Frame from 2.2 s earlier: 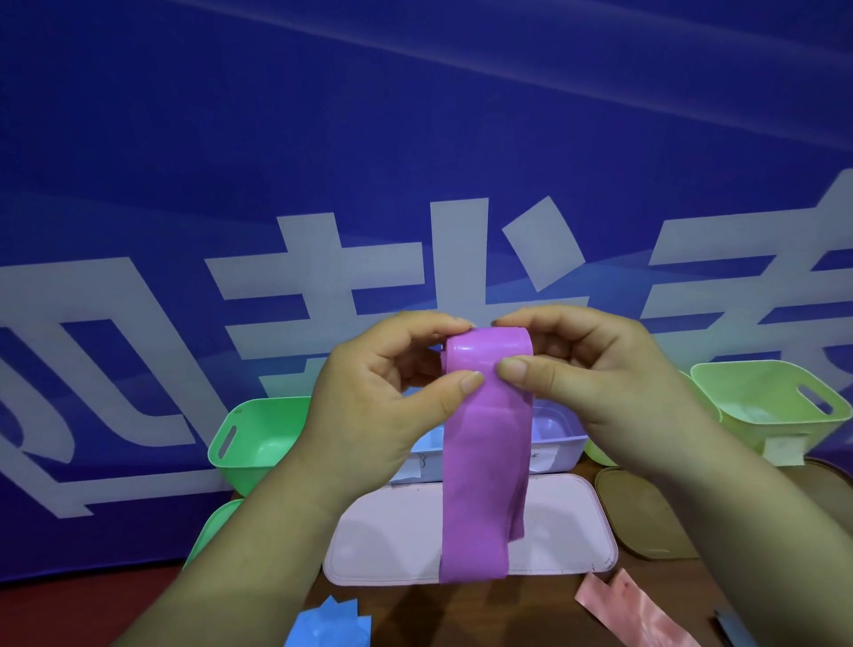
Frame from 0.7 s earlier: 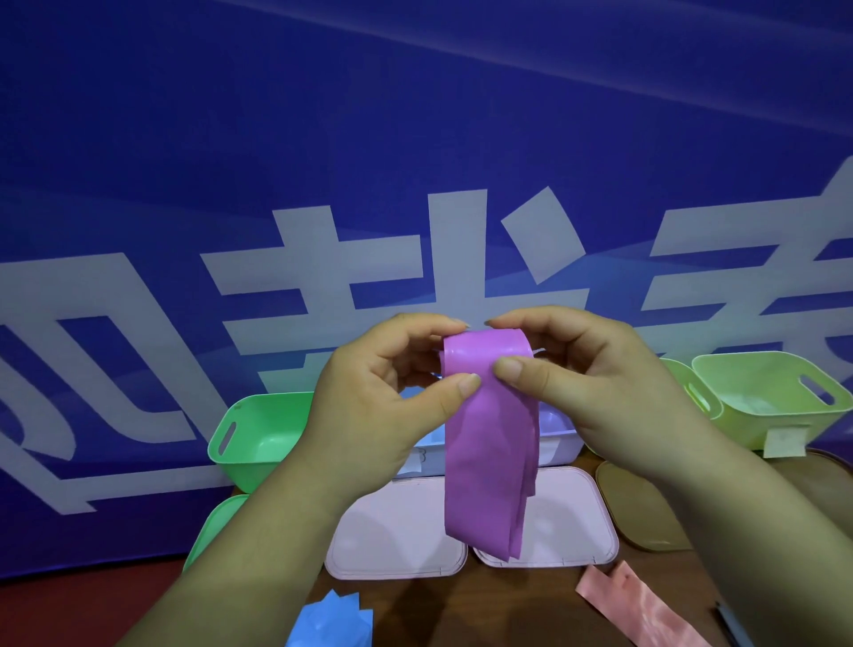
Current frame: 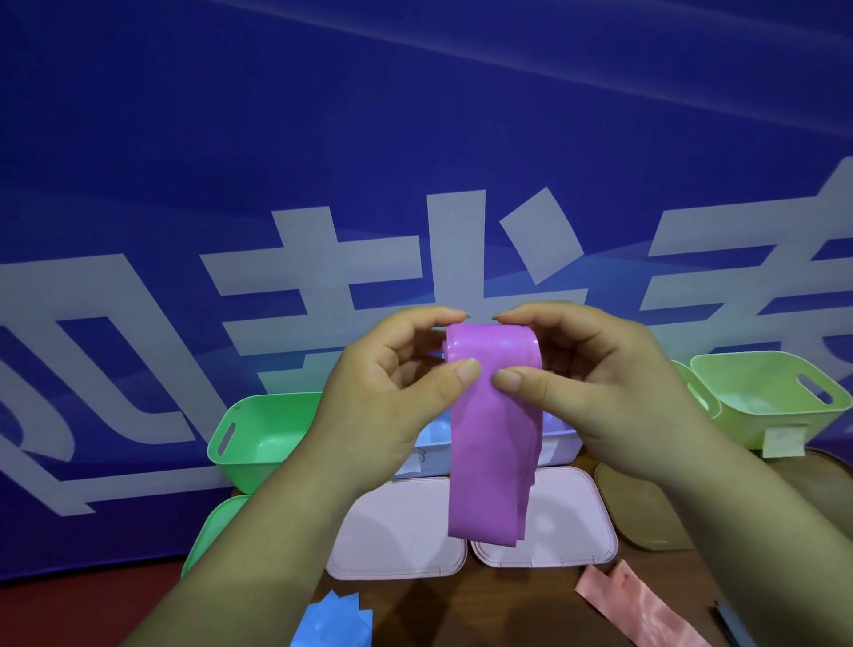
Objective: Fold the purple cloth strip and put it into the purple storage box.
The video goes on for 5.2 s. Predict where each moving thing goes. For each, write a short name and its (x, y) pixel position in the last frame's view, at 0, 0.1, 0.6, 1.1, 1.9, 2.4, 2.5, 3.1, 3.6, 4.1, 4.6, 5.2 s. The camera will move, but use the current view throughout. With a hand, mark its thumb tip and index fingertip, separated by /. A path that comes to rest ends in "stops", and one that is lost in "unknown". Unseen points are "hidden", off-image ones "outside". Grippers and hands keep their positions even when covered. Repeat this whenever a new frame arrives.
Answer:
purple cloth strips: (493, 431) (495, 432) (495, 434) (489, 434) (491, 428) (497, 427) (494, 426) (499, 421) (504, 422) (501, 419) (506, 418) (507, 409)
left hand: (472, 371)/(467, 318) (490, 381)/(472, 315) (477, 384)/(473, 327) (466, 376)/(464, 327) (477, 393)/(471, 322) (473, 386)/(468, 330) (471, 383)/(466, 326) (472, 382)/(467, 322) (481, 409)/(483, 336) (486, 398)/(473, 331) (485, 411)/(478, 326) (484, 412)/(477, 336)
right hand: (509, 385)/(502, 327) (510, 383)/(503, 325) (512, 377)/(499, 331) (497, 400)/(498, 327) (506, 374)/(499, 327) (500, 384)/(500, 322) (506, 399)/(501, 322) (512, 391)/(508, 330) (524, 376)/(512, 333) (517, 405)/(510, 324) (522, 388)/(518, 336) (512, 389)/(506, 336)

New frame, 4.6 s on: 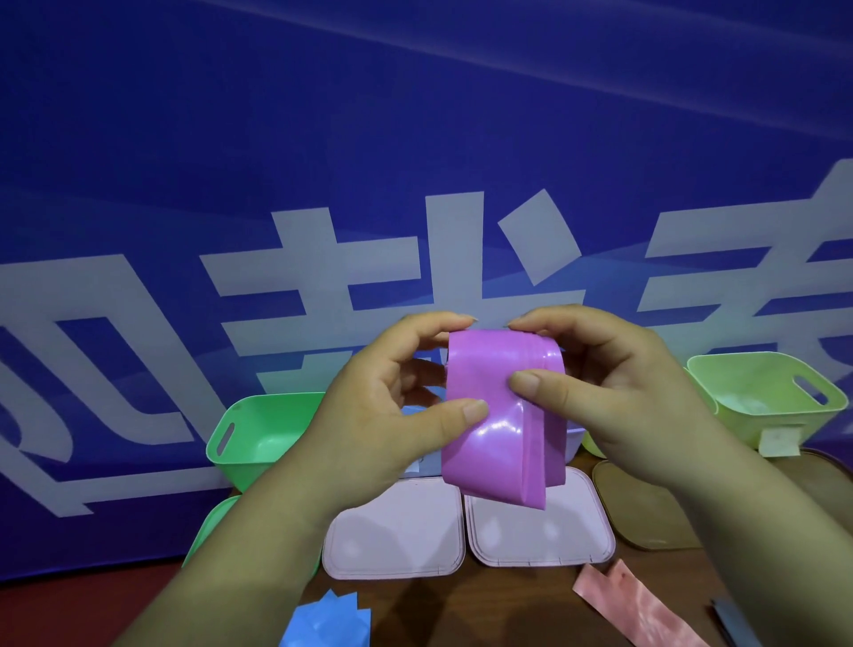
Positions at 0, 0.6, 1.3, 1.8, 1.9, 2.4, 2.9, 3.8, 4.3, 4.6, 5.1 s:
purple cloth strips: (503, 415) (503, 407) (507, 397) (502, 395) (501, 394) (498, 397) (503, 389) (495, 399) (508, 399) (517, 419) (518, 427)
left hand: (482, 408)/(476, 324) (481, 409)/(474, 335) (488, 396)/(473, 316) (488, 399)/(476, 338) (491, 393)/(475, 337) (473, 384)/(465, 334) (510, 416)/(497, 343) (492, 410)/(487, 367) (507, 398)/(507, 374) (511, 414)/(513, 401) (520, 433)/(525, 396)
right hand: (518, 386)/(514, 334) (509, 387)/(503, 334) (520, 387)/(516, 332) (515, 375)/(506, 328) (505, 371)/(506, 320) (518, 368)/(497, 330) (531, 349)/(512, 331) (527, 385)/(516, 368) (561, 421)/(572, 415) (555, 423)/(565, 415) (556, 421)/(564, 418)

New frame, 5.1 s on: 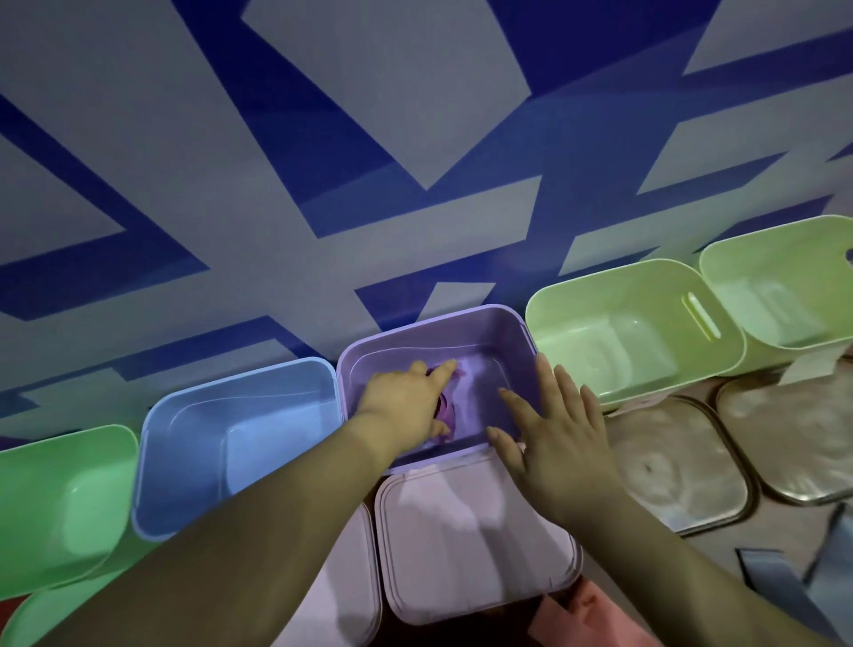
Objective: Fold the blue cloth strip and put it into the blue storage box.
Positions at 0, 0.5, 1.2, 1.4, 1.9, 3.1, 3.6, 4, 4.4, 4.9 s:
purple cloth strips: (445, 404) (409, 402) stops
left hand: (446, 423)/(450, 356) (360, 515)/(338, 452) outside outside outside outside outside outside outside outside
right hand: (496, 427)/(510, 398) (458, 535)/(474, 468) outside outside outside outside outside outside outside outside

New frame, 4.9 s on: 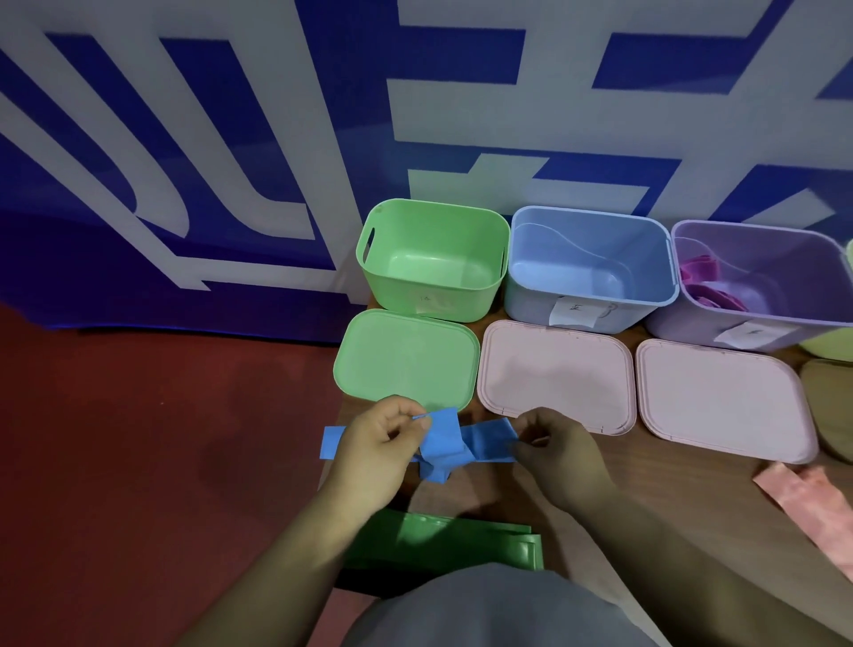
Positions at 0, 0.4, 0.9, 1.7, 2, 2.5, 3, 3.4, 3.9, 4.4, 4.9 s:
blue cloth strips: (444, 446) (452, 447) (457, 476) (478, 457) (474, 457) (444, 442) (416, 450) (424, 424) (443, 423) (457, 433) (463, 437)
left hand: (426, 418)/(429, 422) (399, 388)/(405, 394) (456, 425)/(450, 426) (477, 434)/(476, 433) (469, 429)/(472, 429) (419, 417)/(427, 420) (392, 406)/(400, 409) (398, 386)/(403, 383) (414, 407)/(423, 384) (439, 424)/(437, 404) (447, 414)/(444, 407)
right hand: (516, 448)/(513, 441) (523, 423)/(494, 413) (490, 446)/(483, 437) (507, 424)/(515, 406) (503, 425)/(503, 415) (505, 399)/(507, 404) (514, 458)/(513, 438) (494, 424)/(484, 413) (482, 373)/(479, 351) (495, 415)/(490, 381) (499, 441)/(501, 408)

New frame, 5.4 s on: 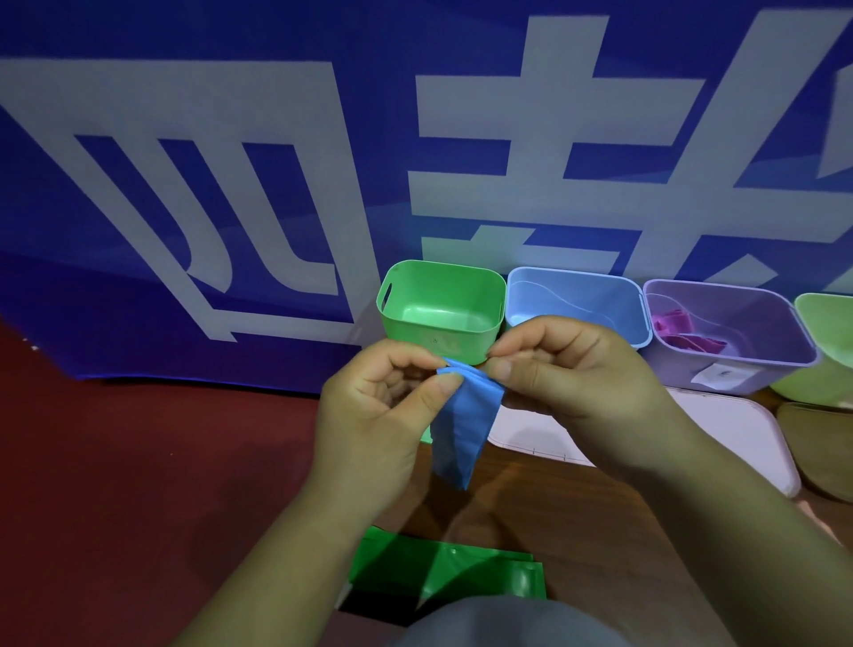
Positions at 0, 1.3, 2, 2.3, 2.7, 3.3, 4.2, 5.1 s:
blue cloth strips: (464, 419) (479, 351) (557, 428) (547, 433) (584, 439) (582, 448) (591, 435) (597, 449)
left hand: (452, 378)/(444, 366) (459, 278)/(470, 237) (509, 370)/(512, 335) (534, 373)/(526, 355) (552, 383)/(548, 371) (562, 384)/(571, 382) (563, 380)/(561, 346) (582, 400)/(586, 356)
right hand: (484, 378)/(488, 361) (493, 281)/(487, 254) (534, 356)/(538, 351) (548, 359)/(553, 354) (577, 387)/(584, 371) (589, 401)/(593, 383) (587, 359)/(585, 369) (608, 388)/(607, 352)

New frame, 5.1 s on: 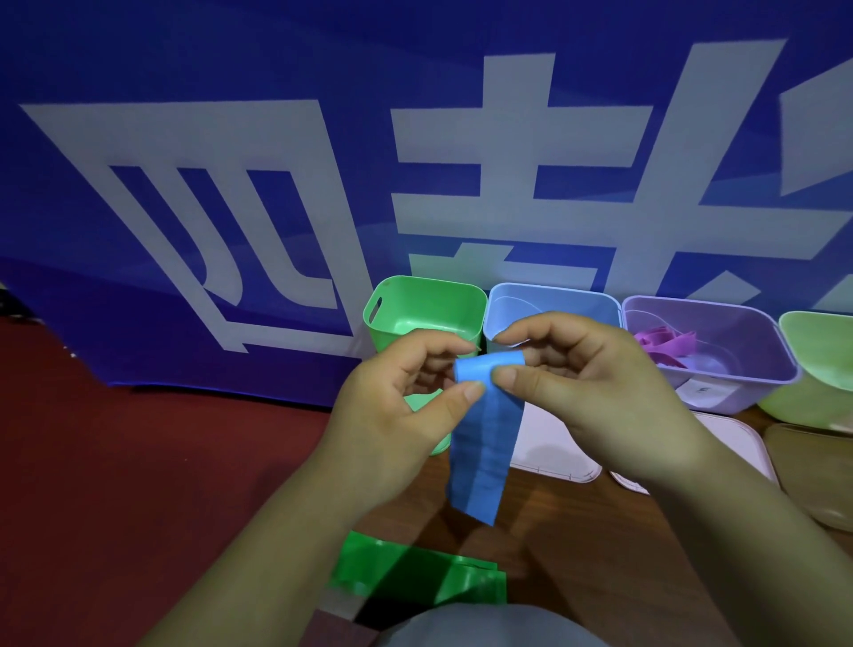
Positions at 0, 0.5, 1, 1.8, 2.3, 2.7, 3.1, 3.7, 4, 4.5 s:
blue cloth strips: (484, 432) (484, 424) (485, 416) (475, 412) (469, 413) (470, 415) (468, 410) (457, 423) (455, 429) (433, 439)
left hand: (474, 388)/(478, 349) (471, 389)/(478, 346) (473, 373)/(477, 343) (472, 382)/(471, 330) (476, 378)/(472, 333) (465, 370)/(469, 342) (466, 373)/(460, 312) (456, 385)/(454, 342) (449, 392)/(448, 348) (431, 382)/(425, 361)
right hand: (498, 378)/(498, 346) (499, 362)/(497, 355) (499, 380)/(500, 345) (506, 351)/(496, 340) (495, 365)/(494, 341) (495, 399)/(493, 341) (490, 384)/(492, 332) (492, 375)/(487, 356) (474, 403)/(483, 343) (458, 416)/(458, 365)

